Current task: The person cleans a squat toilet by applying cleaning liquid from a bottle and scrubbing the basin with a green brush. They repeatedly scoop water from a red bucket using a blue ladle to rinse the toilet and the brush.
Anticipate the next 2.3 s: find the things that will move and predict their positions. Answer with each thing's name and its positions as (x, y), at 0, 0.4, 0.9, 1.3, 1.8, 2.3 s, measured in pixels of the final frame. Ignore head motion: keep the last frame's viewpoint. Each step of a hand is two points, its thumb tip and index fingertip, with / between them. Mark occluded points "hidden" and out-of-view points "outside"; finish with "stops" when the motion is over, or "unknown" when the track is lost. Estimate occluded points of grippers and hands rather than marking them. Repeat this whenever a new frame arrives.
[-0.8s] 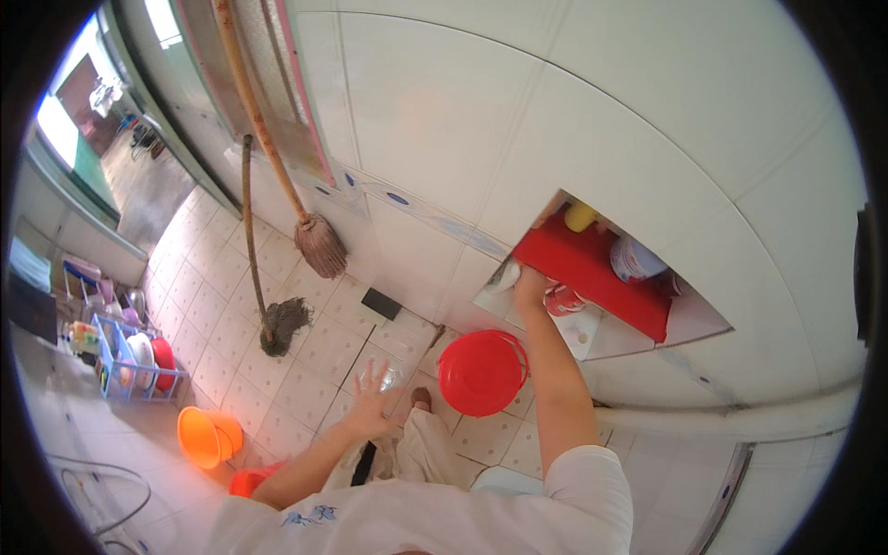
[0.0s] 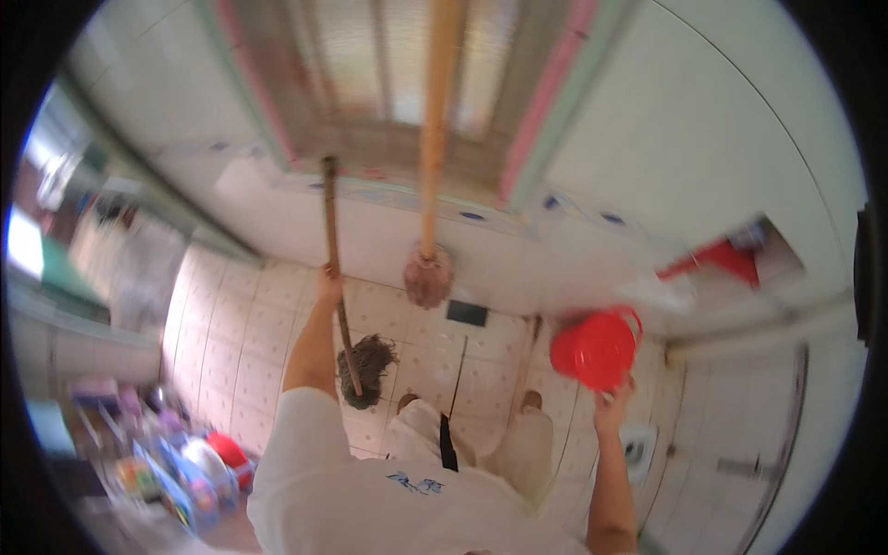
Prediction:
gray string mop with dark wooden handle: (346, 330) (411, 399) (496, 550) hidden outside (703, 477)
left hand: (353, 277)/(339, 266) (397, 392)/(393, 373) (443, 435)/(446, 437) (564, 550)/(561, 550) (590, 537)/(589, 535) (654, 465)/(651, 465)
right hand: (604, 396)/(623, 371) (416, 400)/(443, 371) outside unknown

